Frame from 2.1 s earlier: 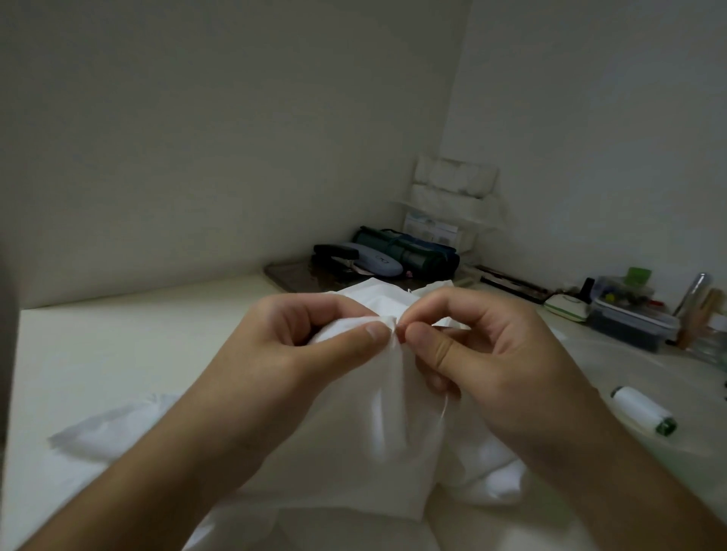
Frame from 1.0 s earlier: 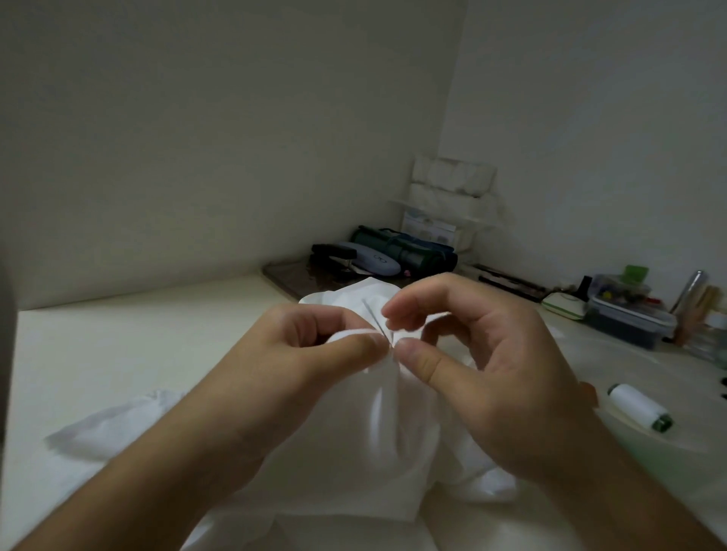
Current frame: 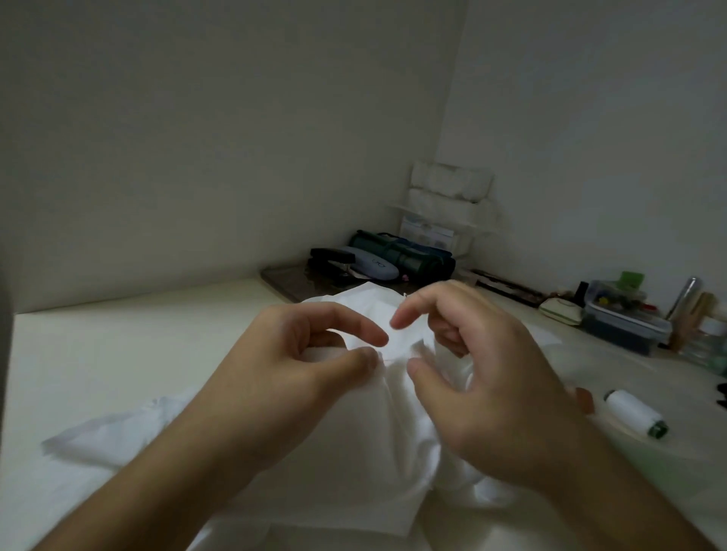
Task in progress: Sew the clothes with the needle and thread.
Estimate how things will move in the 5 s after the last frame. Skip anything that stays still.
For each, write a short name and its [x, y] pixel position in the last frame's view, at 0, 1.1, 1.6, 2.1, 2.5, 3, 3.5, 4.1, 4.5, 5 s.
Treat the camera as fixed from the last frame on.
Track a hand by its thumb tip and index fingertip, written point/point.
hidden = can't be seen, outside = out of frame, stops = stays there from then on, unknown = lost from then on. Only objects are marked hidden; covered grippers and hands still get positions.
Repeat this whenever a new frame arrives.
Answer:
sewing needle with white thread: hidden hidden hidden hidden [461, 352] [476, 286] [450, 308] [452, 310] [447, 289] [466, 294]
left hand: [377, 350]/[387, 336] [383, 341]/[382, 352] [382, 342]/[381, 351] [375, 338]/[375, 346] [344, 325]/[361, 312] [334, 320]/[355, 310] [357, 331]/[381, 317] [375, 321]/[371, 338] [365, 325]/[371, 334] [377, 327]/[381, 332]
right hand: [406, 364]/[395, 334] [444, 313]/[440, 314] [436, 316]/[443, 339] [489, 293]/[483, 309] [500, 364]/[499, 377] [467, 313]/[432, 305] [412, 328]/[395, 314] [408, 335]/[414, 349] [433, 310]/[415, 325] [471, 311]/[455, 333]

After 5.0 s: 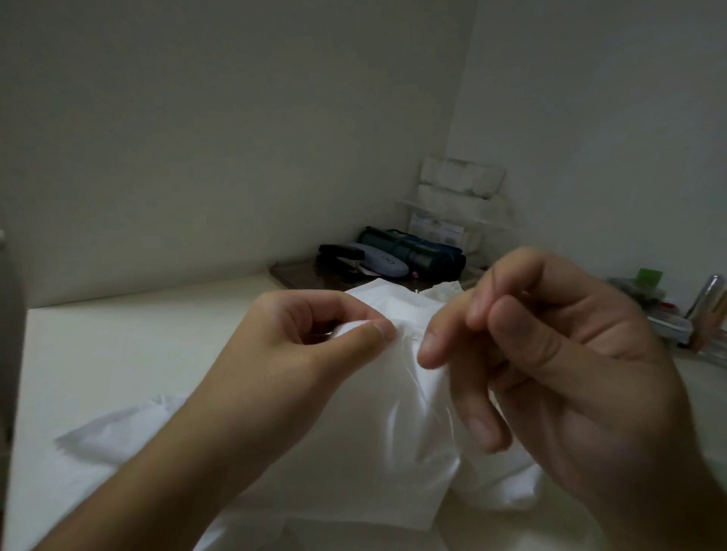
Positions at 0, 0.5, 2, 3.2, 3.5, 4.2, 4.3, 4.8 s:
sewing needle with white thread: [492, 289] [410, 331] [418, 345] [411, 346] [413, 344] [410, 354] stops
left hand: [394, 323]/[397, 329] [387, 324]/[385, 344] [389, 324]/[392, 339] [393, 330]/[395, 338] [387, 322]/[387, 334] [394, 324]/[391, 341] [394, 326]/[390, 345] [395, 332]/[394, 351]
right hand: [499, 307]/[479, 329] [424, 344]/[432, 370] [429, 354]/[450, 384] [415, 355]/[435, 381] [419, 355]/[444, 378] [415, 367]/[431, 383] [413, 366]/[430, 384] [422, 372]/[439, 387]

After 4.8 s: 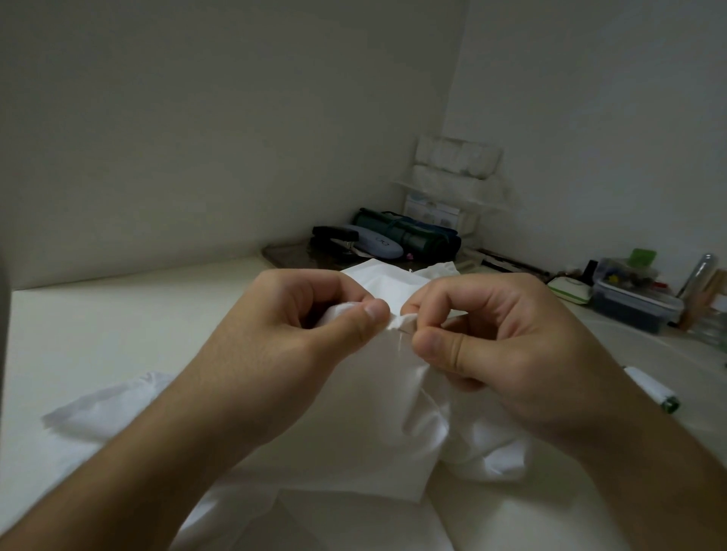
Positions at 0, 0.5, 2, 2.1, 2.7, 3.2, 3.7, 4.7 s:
sewing needle with white thread: [403, 331] [407, 323] [387, 308] [388, 314] [390, 310] [507, 223] hidden hidden
left hand: [387, 303]/[386, 325] [395, 303]/[397, 335] [388, 288]/[398, 321] [400, 298]/[407, 334] [408, 318]/[399, 357] [367, 311]/[383, 321] [356, 311]/[395, 326] [399, 306]/[404, 328]
right hand: [415, 344]/[431, 359] [413, 343]/[431, 356] [405, 328]/[412, 302] [399, 333]/[403, 308] [397, 329]/[400, 331] [492, 246]/[484, 254] [406, 323]/[412, 326] [407, 315]/[416, 330]

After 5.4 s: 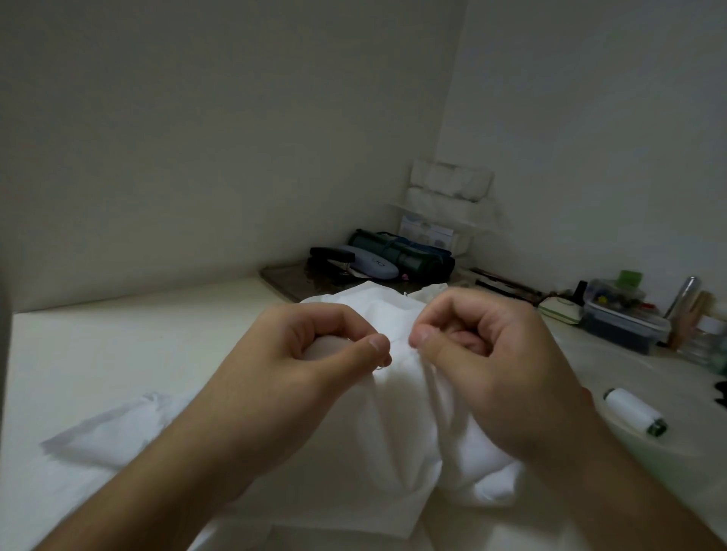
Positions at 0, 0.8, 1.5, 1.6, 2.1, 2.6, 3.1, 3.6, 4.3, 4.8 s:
left hand: [397, 331]/[389, 355] [347, 325]/[372, 321] [351, 319]/[378, 314] [359, 330]/[381, 325] [368, 324]/[368, 344] [392, 330]/[380, 342] [382, 338]/[387, 339] [380, 333]/[391, 333] [378, 330]/[391, 334] [381, 327]/[392, 334]
right hand: [414, 332]/[418, 353] [478, 321]/[469, 345] [397, 359]/[400, 388] [406, 345]/[409, 376] [418, 322]/[424, 361] [410, 326]/[418, 348] [391, 355]/[413, 357] [457, 300]/[418, 249] [420, 339]/[433, 374] [427, 322]/[417, 354]

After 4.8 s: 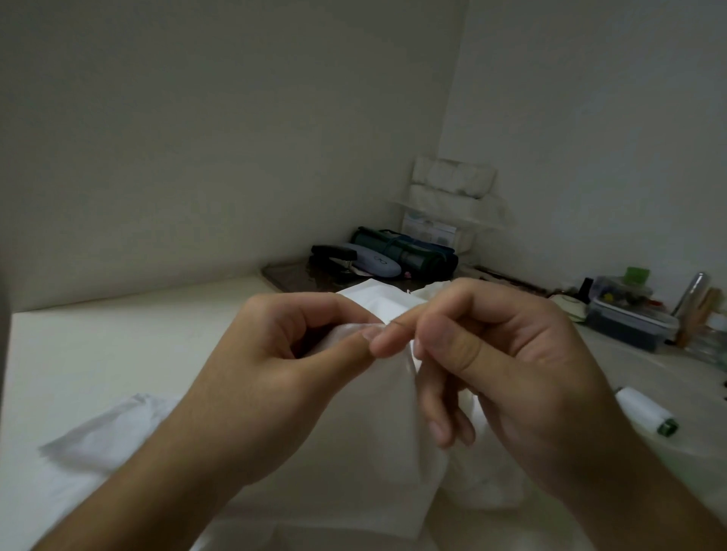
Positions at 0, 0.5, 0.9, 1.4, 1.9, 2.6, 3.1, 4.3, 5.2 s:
left hand: [385, 325]/[396, 332] [377, 326]/[396, 333] [393, 335]/[395, 338] [374, 328]/[384, 345] [374, 328]/[384, 345] [376, 330]/[385, 350] [380, 333]/[381, 355] [378, 331]/[378, 356] [396, 333]/[400, 357]
right hand: [432, 320]/[422, 353] [422, 332]/[423, 365] [418, 340]/[437, 375] [420, 333]/[427, 366] [430, 337]/[445, 376] [417, 342]/[428, 377] [417, 342]/[435, 379] [415, 351]/[430, 374] [417, 348]/[425, 374]

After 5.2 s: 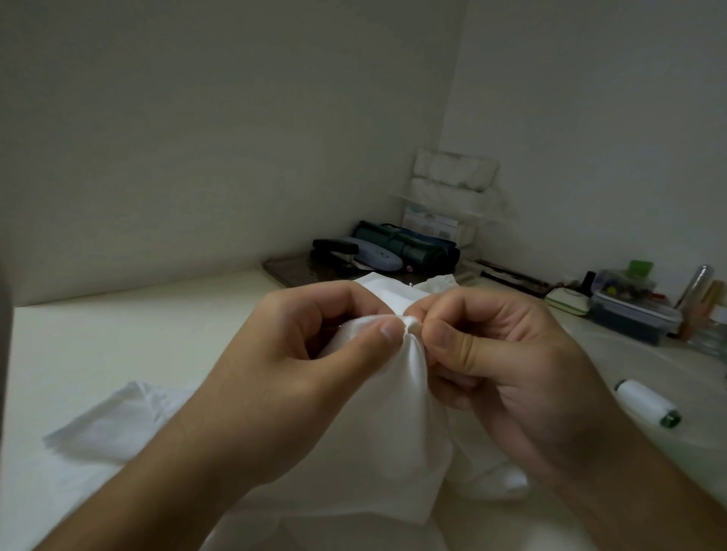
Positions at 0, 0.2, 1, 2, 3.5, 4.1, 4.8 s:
sewing needle with white thread: [413, 332] [413, 330] [401, 315] [388, 328] [508, 261] hidden hidden
left hand: [401, 323]/[405, 348] [403, 323]/[407, 347] [383, 302]/[387, 329] [400, 314]/[400, 350] [391, 344]/[398, 341] [389, 334]/[400, 349] [390, 324]/[394, 353]
right hand: [422, 339]/[431, 365] [421, 337]/[429, 365] [412, 328]/[408, 332] [402, 342]/[407, 348] [487, 275]/[482, 288] [444, 305]/[434, 313] [421, 330]/[417, 311]

